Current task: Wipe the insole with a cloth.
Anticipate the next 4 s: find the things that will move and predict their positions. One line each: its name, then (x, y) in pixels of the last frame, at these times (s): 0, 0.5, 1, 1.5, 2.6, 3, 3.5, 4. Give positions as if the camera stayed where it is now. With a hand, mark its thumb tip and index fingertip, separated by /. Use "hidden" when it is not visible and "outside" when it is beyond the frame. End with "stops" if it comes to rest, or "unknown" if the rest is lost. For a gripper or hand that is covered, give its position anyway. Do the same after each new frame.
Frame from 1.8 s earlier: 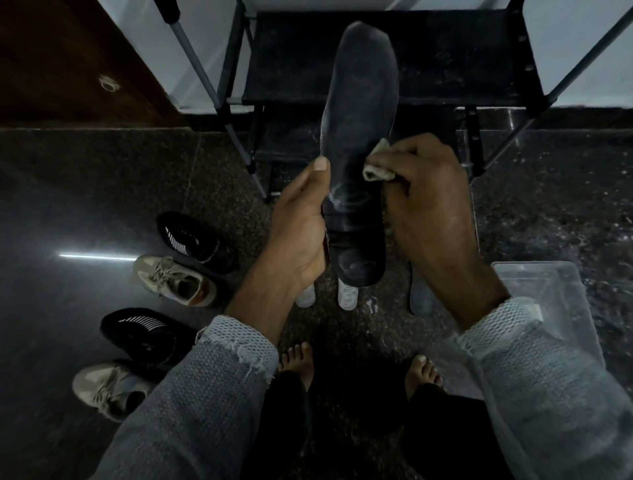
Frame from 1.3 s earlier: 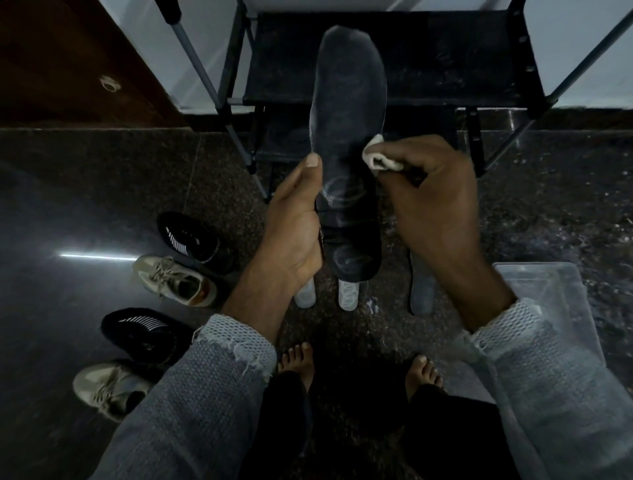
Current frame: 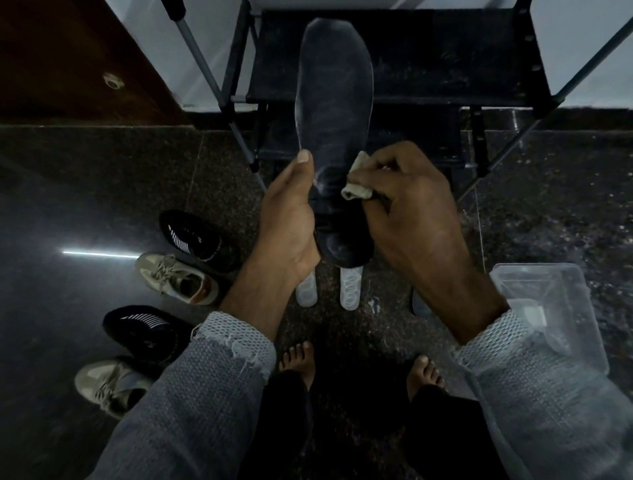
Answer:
black insole: (335, 142) (330, 148) (340, 144) (347, 143) (367, 137) (361, 142) (354, 144) (355, 142)
small cream cloth: (356, 180) (330, 199) (337, 191) (354, 180) (361, 169) (362, 171) (350, 179) (350, 177)
left hand: (304, 157)/(336, 161) (300, 156)/(329, 158) (311, 159)/(343, 158) (320, 160)/(355, 160) (335, 167)/(362, 160) (333, 168)/(358, 161) (330, 168)/(354, 164) (328, 167)/(354, 163)
right hand: (362, 186)/(352, 173) (340, 199)/(330, 198) (349, 193)/(335, 183) (365, 184)/(351, 173) (371, 166)/(356, 159) (371, 169)/(357, 161) (360, 178)/(344, 170) (362, 179)/(342, 171)

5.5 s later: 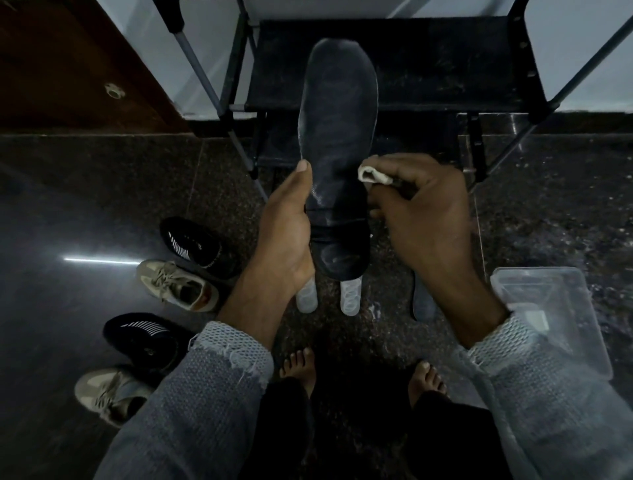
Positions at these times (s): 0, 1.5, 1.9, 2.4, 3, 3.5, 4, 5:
black insole: (337, 158) (360, 159) (366, 161) (368, 162) (361, 159) (337, 144) (324, 145) (349, 148)
small cream cloth: (374, 176) (369, 182) (372, 178) (368, 176) (416, 151) (376, 186) (357, 178) (341, 193)
left hand: (306, 164)/(335, 173) (353, 221)/(365, 168) (359, 228)/(372, 170) (362, 230)/(377, 175) (352, 215)/(362, 165) (329, 191)/(332, 150) (305, 165)/(321, 154) (324, 174)/(342, 160)
right hand: (370, 182)/(364, 159) (388, 180)/(370, 165) (389, 175)/(374, 159) (382, 172)/(368, 157) (411, 147)/(407, 136) (367, 179)/(367, 180) (361, 180)/(350, 167) (347, 191)/(338, 186)

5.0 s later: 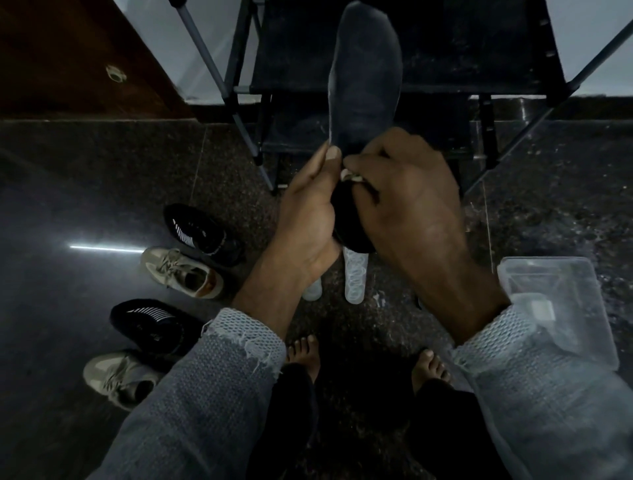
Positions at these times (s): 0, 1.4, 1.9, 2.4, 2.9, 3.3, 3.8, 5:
black insole: (360, 129) (319, 128) (319, 125) (324, 122) (319, 129) (342, 136) (347, 136) (386, 156)
small cream cloth: (351, 176) (362, 174) (353, 182) (333, 190) (346, 217) (370, 162) (350, 180) (435, 189)
left hand: (334, 157)/(352, 143) (303, 142)/(319, 126) (304, 142)/(318, 130) (310, 142)/(319, 131) (303, 141)/(315, 132) (326, 153)/(346, 137) (332, 153)/(354, 135) (374, 175)/(390, 161)
right hand: (357, 174)/(348, 169) (371, 173)/(360, 158) (366, 185)/(352, 172) (351, 191)/(336, 182) (330, 205)/(320, 201) (382, 162)/(368, 148) (359, 178)/(350, 170) (413, 166)/(407, 173)

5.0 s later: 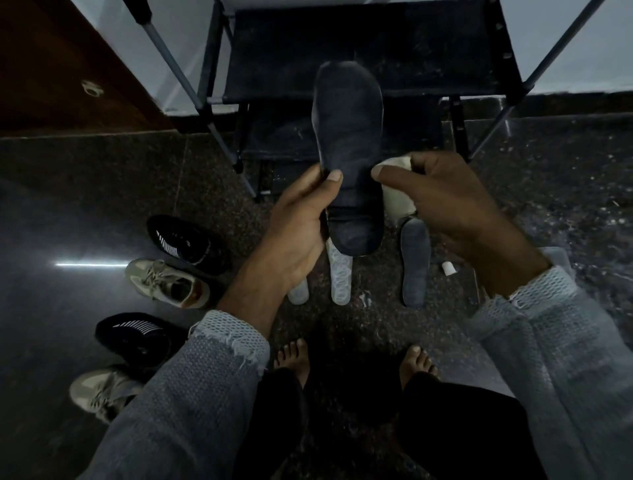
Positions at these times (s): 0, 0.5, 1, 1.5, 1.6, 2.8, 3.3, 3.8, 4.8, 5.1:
black insole: (351, 158) (373, 219) (379, 239) (379, 252) stops
small cream cloth: (397, 188) (404, 238) (403, 248) (396, 258) (398, 259) (385, 262) (354, 277) (355, 276) (369, 220) (374, 228)
grey insole with white scribbles: (340, 274) (340, 274) (340, 274) (340, 274) (340, 274) (340, 274) (340, 274) (339, 251) (261, 245) (262, 272)
left hand: (338, 177)/(354, 163) (355, 226)/(359, 226) (369, 242)/(367, 244) (366, 253)/(365, 251) (369, 253)/(368, 252) (346, 251)/(347, 253) (331, 269)/(326, 276) (325, 278)/(327, 278) (309, 218)/(307, 216) (311, 229)/(313, 231)
right hand: (374, 167)/(371, 174) (389, 231)/(407, 242) (396, 243)/(402, 248) (391, 253)/(393, 259) (394, 256)/(395, 262) (379, 254)/(382, 263) (348, 269)/(351, 273) (347, 269)/(351, 270) (350, 202)/(348, 205) (354, 212)/(352, 211)

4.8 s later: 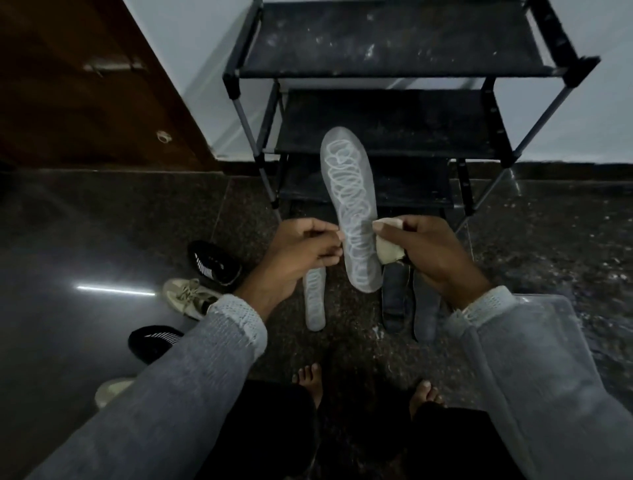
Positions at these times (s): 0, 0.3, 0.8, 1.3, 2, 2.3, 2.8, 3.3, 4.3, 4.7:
small cream cloth: (389, 240) (392, 246) (392, 250) (399, 231) (373, 187) (385, 180) (370, 189) (364, 196) (392, 188) (390, 194)
grey insole with white scribbles: (353, 209) (356, 221) (344, 223) (341, 232) (368, 243) (374, 246) (370, 247) (363, 245) stops
left hand: (344, 235)/(342, 234) (345, 244)/(345, 247) (288, 191)/(332, 194) (306, 187)/(351, 192) (357, 195)/(392, 204) (363, 199)/(399, 206) (357, 197)/(390, 207) (342, 195)/(377, 199) (345, 196)/(387, 207) (341, 195)/(384, 206)
right hand: (375, 226)/(373, 229) (378, 233)/(376, 232) (378, 240)/(369, 236) (386, 217)/(382, 216) (373, 182)/(370, 178) (386, 178)/(382, 173) (367, 187)/(364, 177) (365, 194)/(358, 187) (393, 183)/(387, 177) (393, 187)/(386, 179)

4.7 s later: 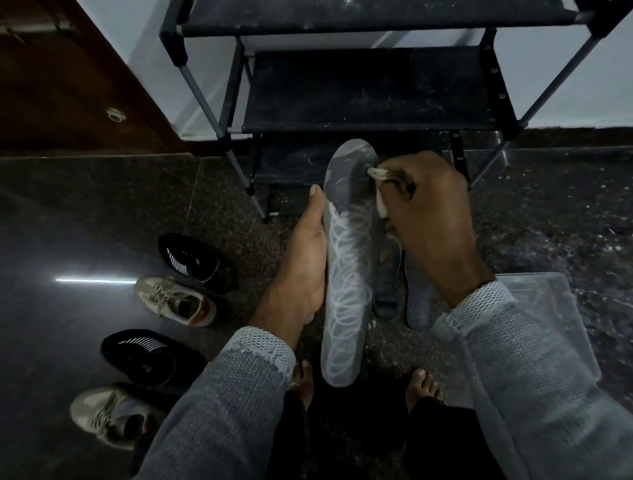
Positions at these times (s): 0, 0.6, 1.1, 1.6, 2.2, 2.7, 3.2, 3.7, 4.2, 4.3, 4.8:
small cream cloth: (382, 185) (342, 210) (328, 220) (330, 217) (349, 191) (369, 178) (387, 160) (343, 198) (337, 205) (351, 198) (371, 189)
grey insole with white scribbles: (349, 262) (339, 259) (335, 257) (337, 258) (345, 262) stops
left hand: (321, 189)/(375, 202) (307, 188)/(360, 194) (300, 185)/(353, 191) (303, 185)/(354, 194) (318, 192)/(369, 198) (322, 191)/(372, 198) (320, 189)/(368, 198) (324, 194)/(361, 197) (317, 191)/(362, 198) (318, 191)/(367, 200) (320, 191)/(372, 204)
right hand: (385, 177)/(376, 167) (341, 213)/(331, 203) (327, 225)/(315, 216) (328, 219)/(316, 210) (348, 196)/(338, 185) (367, 174)/(365, 157) (380, 164)/(411, 131) (347, 198)/(338, 166) (337, 201)/(333, 164) (350, 193)/(349, 159) (367, 186)/(369, 152)

